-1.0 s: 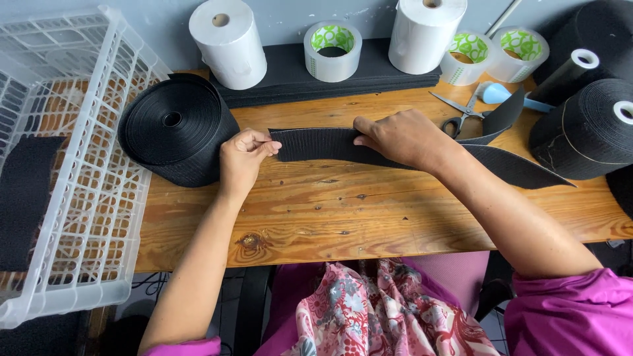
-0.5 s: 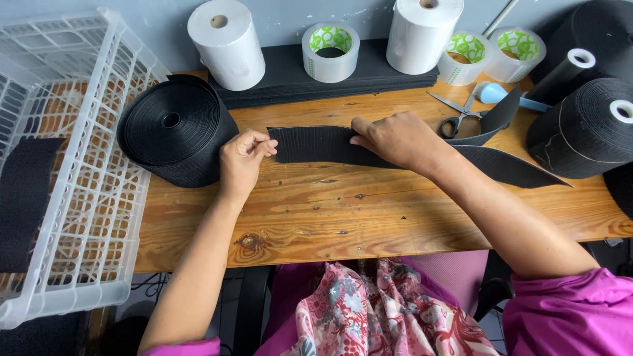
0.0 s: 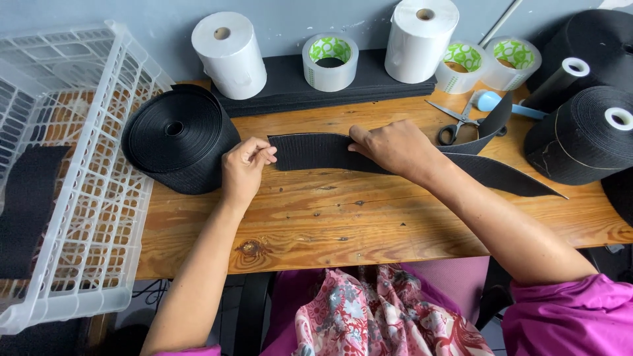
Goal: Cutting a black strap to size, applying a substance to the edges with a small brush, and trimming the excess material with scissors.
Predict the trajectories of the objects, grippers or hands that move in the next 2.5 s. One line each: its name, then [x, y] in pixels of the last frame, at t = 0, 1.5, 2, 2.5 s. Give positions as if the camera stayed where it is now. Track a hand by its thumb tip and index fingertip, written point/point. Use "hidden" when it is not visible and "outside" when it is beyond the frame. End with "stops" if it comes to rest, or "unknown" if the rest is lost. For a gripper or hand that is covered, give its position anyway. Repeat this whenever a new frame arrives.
black hook-and-loop strap: [410, 164] [395, 154] [390, 140] [399, 144]
left hand: [274, 145]/[271, 150] [311, 154]/[312, 149] [330, 146]/[328, 138] [295, 154]/[282, 151]
right hand: [359, 144]/[361, 137] [437, 151]/[436, 133] [437, 131]/[432, 121] [454, 134]/[450, 120]

